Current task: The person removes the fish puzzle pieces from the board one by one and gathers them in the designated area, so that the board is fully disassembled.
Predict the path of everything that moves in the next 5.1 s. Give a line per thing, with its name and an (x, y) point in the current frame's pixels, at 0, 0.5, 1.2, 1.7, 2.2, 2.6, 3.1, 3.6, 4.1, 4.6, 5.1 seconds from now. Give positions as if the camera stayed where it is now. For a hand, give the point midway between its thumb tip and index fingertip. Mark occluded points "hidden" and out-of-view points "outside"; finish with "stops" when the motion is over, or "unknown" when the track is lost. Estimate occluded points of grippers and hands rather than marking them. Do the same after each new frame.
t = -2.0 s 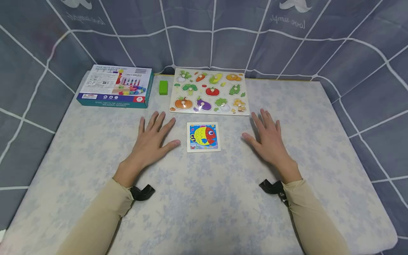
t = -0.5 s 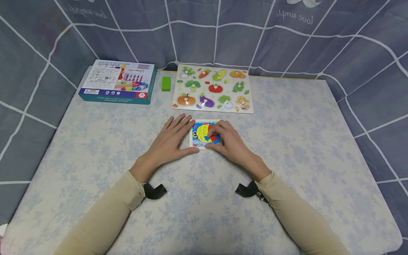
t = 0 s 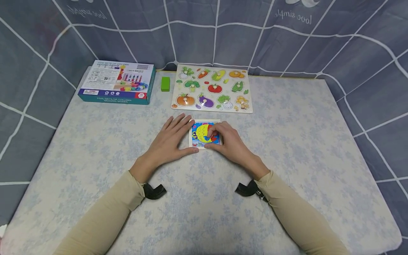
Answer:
yellow and blue fish belly puzzle piece: (205, 142) (212, 139) (267, 146) (271, 147) stops
right hand: (205, 142) (214, 133) (267, 141) (268, 135) (212, 134) (201, 143) stops

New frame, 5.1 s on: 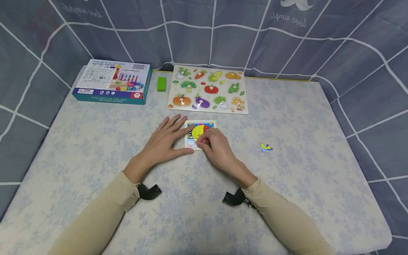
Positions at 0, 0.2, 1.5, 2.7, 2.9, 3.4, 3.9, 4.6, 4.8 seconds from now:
yellow and black fish tail puzzle piece: (192, 135) (192, 135) (192, 135) (189, 135) (189, 135) (189, 136) (207, 134) (247, 133) (247, 134)
right hand: (195, 144) (197, 141) (195, 135) (193, 134) (191, 135) (192, 137) (212, 135) (252, 135) (252, 136)

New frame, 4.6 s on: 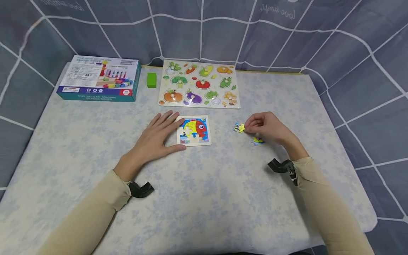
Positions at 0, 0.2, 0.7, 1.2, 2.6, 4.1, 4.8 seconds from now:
blue corner puzzle piece with pink mark: (185, 140) (185, 140) (185, 140) (185, 140) (183, 139) (240, 141) hidden
right hand: (244, 129) (244, 131) (245, 128) (212, 128) (181, 134) (236, 144) (202, 132)

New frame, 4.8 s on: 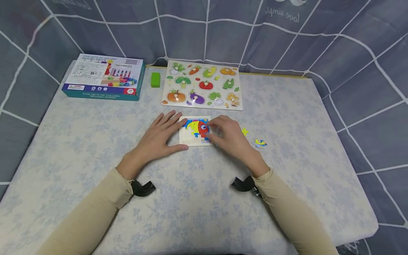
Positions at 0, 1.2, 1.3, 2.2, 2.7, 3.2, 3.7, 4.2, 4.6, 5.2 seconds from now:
yellow and red fish body puzzle piece: (196, 130) (197, 130) (196, 130) (196, 130) (198, 126) (199, 126) (229, 119) (260, 127) (262, 127) (259, 129)
right hand: (205, 132) (193, 129) (193, 128) (191, 132) (192, 127) (192, 126) (222, 121) (255, 128) stops

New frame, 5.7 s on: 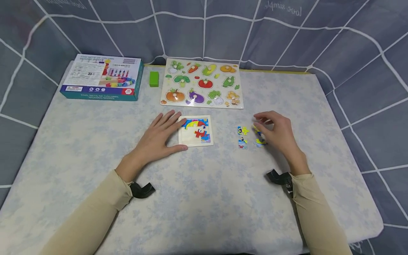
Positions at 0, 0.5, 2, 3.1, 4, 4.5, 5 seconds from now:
red and blue fish face puzzle piece: (201, 132) (199, 133) (261, 123) (269, 127) (274, 130) stops
blue corner puzzle piece with red tab: (206, 139) (206, 139) (206, 139) (206, 139) (205, 137) (205, 136) (235, 133)
right hand: (252, 121) (200, 130) (264, 119) (260, 121) (201, 137) (203, 135) (235, 129)

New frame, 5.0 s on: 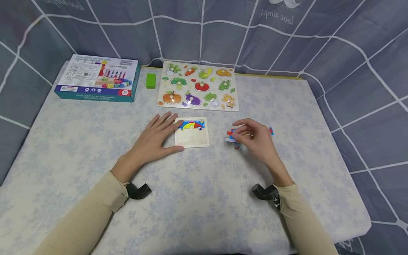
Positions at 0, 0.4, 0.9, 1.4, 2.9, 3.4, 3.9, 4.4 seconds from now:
blue corner puzzle piece with red tab: (231, 135) (266, 140) (272, 144) stops
right hand: (231, 131) (265, 136) (273, 141) (271, 142) (196, 126) (195, 125) (197, 126) (200, 128)

